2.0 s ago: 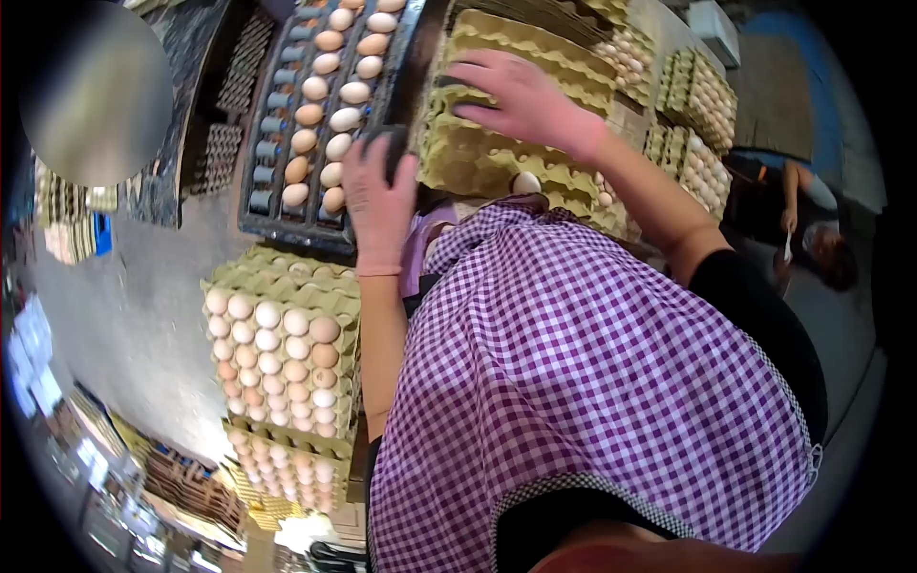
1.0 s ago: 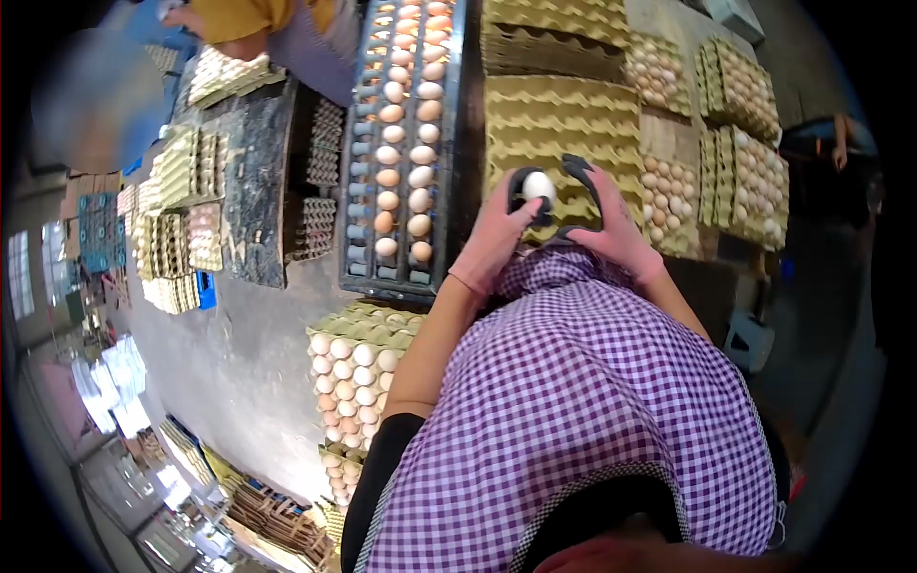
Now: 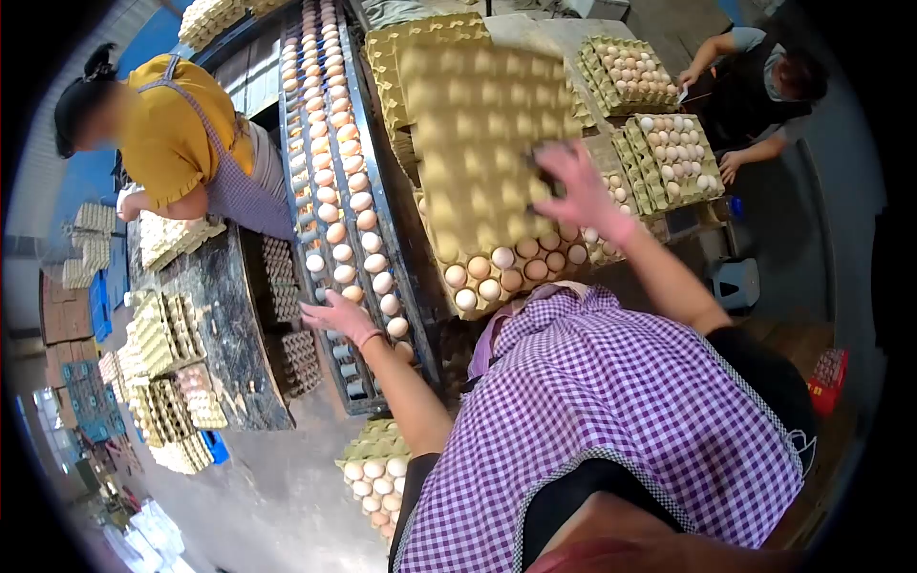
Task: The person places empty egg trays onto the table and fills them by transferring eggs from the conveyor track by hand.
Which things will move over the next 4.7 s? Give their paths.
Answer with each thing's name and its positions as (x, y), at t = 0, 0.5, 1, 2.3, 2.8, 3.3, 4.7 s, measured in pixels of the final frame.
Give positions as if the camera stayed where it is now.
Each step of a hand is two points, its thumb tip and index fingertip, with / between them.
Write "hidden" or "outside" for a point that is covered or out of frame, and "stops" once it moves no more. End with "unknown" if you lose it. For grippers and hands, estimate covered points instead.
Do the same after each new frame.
green pulp egg tray: (484, 143) (438, 95) stops
handful of eggs: hidden (438, 207) (454, 202) (326, 330) (314, 299) hidden hidden
handful of eggs: hidden (520, 175) (521, 175) (315, 296) (303, 259) hidden hidden
handful of eggs: hidden hidden hidden hidden (427, 242) (464, 225) (371, 375)
handful of eggs: hidden hidden hidden hidden (477, 207) (535, 198) (355, 345)
left hand: (325, 291)/(298, 303) (379, 331)/(355, 338) (463, 188)/(442, 175) (329, 327)/(319, 338) (357, 292)/(334, 298) (473, 221)/(454, 206) (383, 366)/(360, 375)
right hand: (536, 206)/(531, 156) (463, 107)/(461, 89) (513, 174)/(512, 154) (323, 291)/(307, 292) (380, 208)/(368, 201) (525, 203)/(522, 176) (370, 335)/(351, 340)

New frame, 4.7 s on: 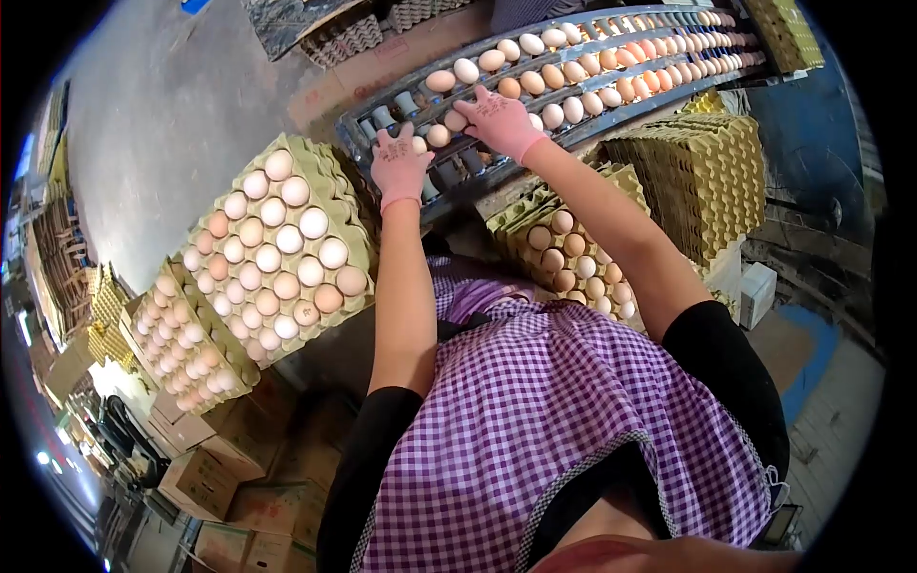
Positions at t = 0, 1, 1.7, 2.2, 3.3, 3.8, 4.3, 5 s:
handful of eggs: hidden (597, 224) (597, 224) (601, 236) (611, 248) (434, 138) (422, 100) (450, 92)
handful of eggs: hidden (626, 294) (626, 294) (623, 297) (620, 274) (523, 143) (485, 67) hidden
left hand: (431, 154)/(407, 126) (509, 132)/(505, 106) (482, 107)/(463, 83) (594, 244)/(610, 218) (604, 254)/(610, 241) (438, 155)/(433, 125) (434, 110)/(411, 79) (425, 100)/(414, 79)
right hand: (468, 131)/(456, 108) (658, 320)/(676, 312) (624, 279)/(644, 270) (614, 299)/(633, 293) (610, 282)/(623, 267) (516, 164)/(518, 137) (477, 79)/(463, 60) (583, 247)/(602, 221)

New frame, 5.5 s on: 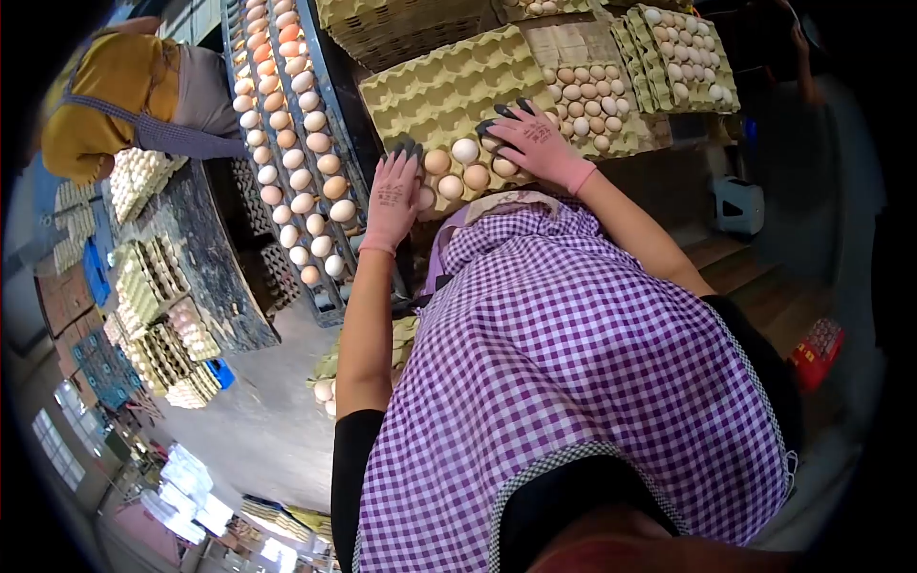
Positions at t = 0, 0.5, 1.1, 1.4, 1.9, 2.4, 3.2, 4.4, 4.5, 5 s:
handful of eggs: (423, 179) (392, 179) (410, 202) (390, 216) (361, 264) (329, 270) hidden hidden hidden hidden
handful of eggs: (494, 143) (471, 149) (474, 162) (448, 174) (334, 246) (315, 253) hidden hidden hidden hidden
handful of brown eggs: hidden hidden hidden hidden hidden hidden (451, 184) (513, 151) (514, 153) (469, 170)
white egg: hidden hidden hidden hidden hidden hidden (565, 150) (559, 153) (556, 154) (552, 129)
left hand: (424, 183)/(417, 155) (390, 158)/(390, 144) (419, 219)/(407, 192) (404, 233)/(381, 213) (368, 267)/(350, 270) (341, 269)/(318, 275) (445, 190)/(431, 166) (533, 174)/(532, 151) (532, 171)/(530, 152) (462, 180)/(453, 161)
right hand: (502, 151)/(492, 128) (469, 146)/(471, 130) (484, 175)/(474, 157) (456, 196)/(435, 167) (342, 247)/(320, 238) (346, 254)/(316, 246) (563, 124)/(560, 102) (573, 166)/(564, 137) (571, 168)/(560, 141) (568, 136)/(536, 115)

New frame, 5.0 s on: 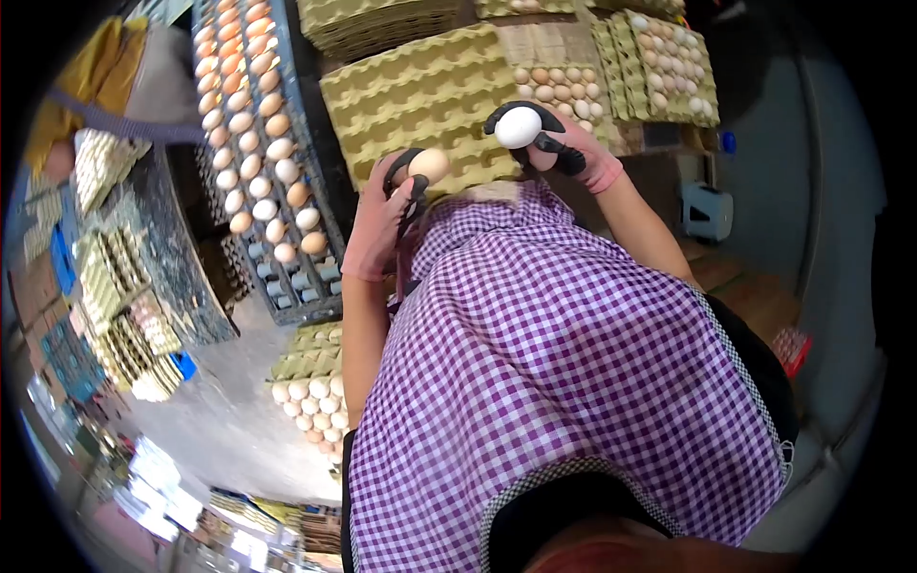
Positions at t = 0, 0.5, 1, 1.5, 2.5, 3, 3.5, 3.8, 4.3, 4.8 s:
green pulp egg tray: (423, 112) (423, 112) (423, 112) (423, 112) (423, 112) (423, 112) (425, 100) (423, 48) outside outside
handful of brown eggs: (427, 166) (278, 287) (259, 289) hidden hidden hidden hidden hidden hidden hidden
white egg: (517, 127) (265, 273) (255, 274) (359, 96) hidden hidden hidden hidden hidden hidden
brown egg: (542, 155) (291, 275) (270, 262) hidden hidden hidden hidden hidden hidden hidden
left hand: (418, 177)/(411, 156) (278, 291)/(266, 295) (263, 296)/(260, 306) (292, 217)/(280, 227) (306, 145)/(283, 141) (349, 143)/(330, 137) (359, 156)/(352, 152) (334, 128)/(338, 117) (481, 73)/(432, 28) (363, 152)/(354, 145)
right hand: (533, 135)/(501, 111) (280, 272)/(253, 254) (258, 270)/(245, 272) (378, 102)/(349, 80) (673, 88)/(693, 93) (491, 89)/(490, 49) (463, 107)/(456, 76) (470, 160)/(463, 88) outside outside

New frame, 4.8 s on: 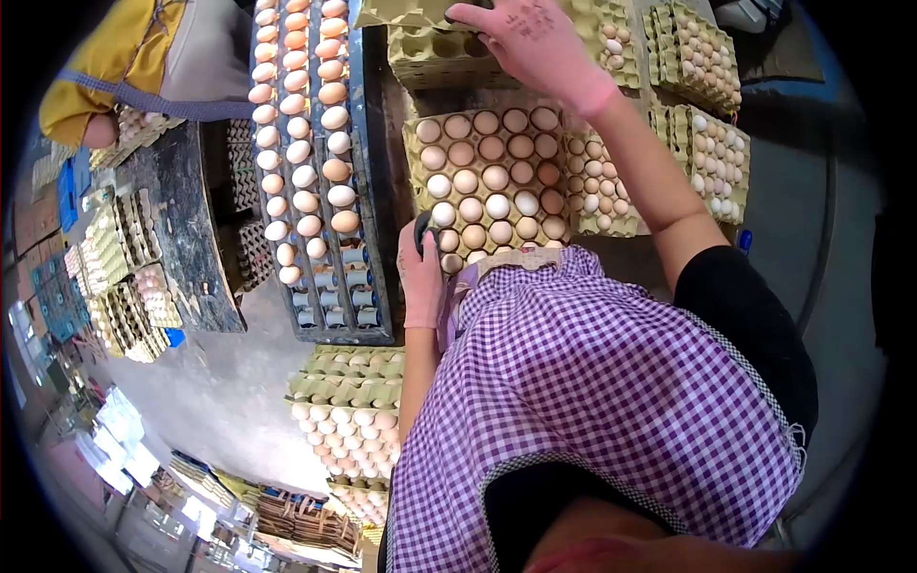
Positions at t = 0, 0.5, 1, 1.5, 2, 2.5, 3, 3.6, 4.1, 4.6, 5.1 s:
green pulp egg tray: (437, 7) (464, 9) stops
cream egg: (457, 127) (457, 127) (459, 129) (460, 130) (458, 107) (591, 94) (630, 63) hidden hidden hidden hidden
pale egg: hidden hidden hidden hidden hidden (508, 124) (508, 124) (479, 125) (522, 140) (602, 203) (590, 209)
pair of pale eggs: hidden hidden hidden hidden hidden (541, 133) (541, 133) (519, 122) (586, 150) (642, 217) (636, 228)
left hand: (432, 232)/(422, 217) (453, 206)/(416, 193) (452, 201)/(416, 189) (449, 202)/(417, 190) (451, 201)/(420, 189) (459, 196)/(419, 187) (452, 203)/(417, 189) (496, 137)/(490, 110) (527, 139)/(539, 125) (614, 210)/(604, 191) (600, 239)/(591, 224)
right hand: (477, 35)/(460, 13) (473, 48)/(454, 36) (447, 137)/(440, 105) (480, 138)/(459, 117) (467, 132)/(465, 120) (607, 91)/(601, 80) (629, 63)/(634, 61) (517, 132)/(518, 105) (594, 154)/(586, 126) (645, 213)/(648, 213) (643, 226)/(655, 228)

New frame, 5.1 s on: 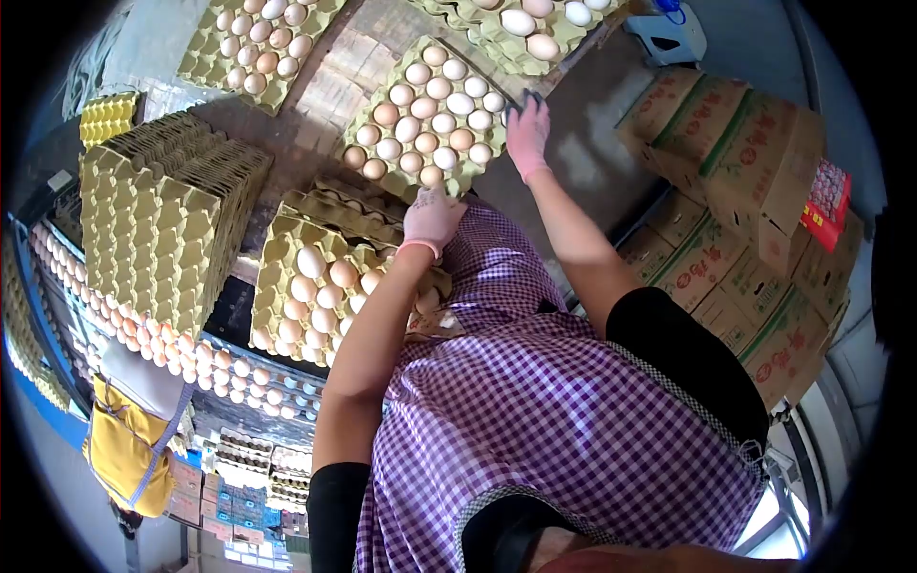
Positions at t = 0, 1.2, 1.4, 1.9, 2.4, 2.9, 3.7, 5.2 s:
handful of pale eggs: hidden (285, 336) (290, 349) (315, 417) (257, 360) (315, 410) (328, 418) (328, 418)
handful of pale eggs: hidden (305, 277) (304, 285) (310, 277) (280, 316) (293, 393) (276, 388) (276, 388)
handful of eggs: hidden hidden hidden hidden hidden hidden (320, 341) (310, 415)
handful of eggs: hidden hidden hidden hidden hidden hidden (329, 309) (296, 397)
left hand: (462, 206)/(443, 197) (291, 309)/(261, 316) (307, 322)/(280, 328) (295, 409)/(281, 391) (270, 351)/(254, 346) (316, 402)/(312, 402) (304, 331)/(274, 332) (322, 420)/(309, 410)
right hand: (507, 115)/(524, 98) (309, 289)/(285, 266) (309, 295)/(287, 277) (292, 286)/(287, 277) (300, 322)/(278, 317) (298, 396)/(279, 389) (310, 314)/(279, 297) (308, 401)/(284, 393)

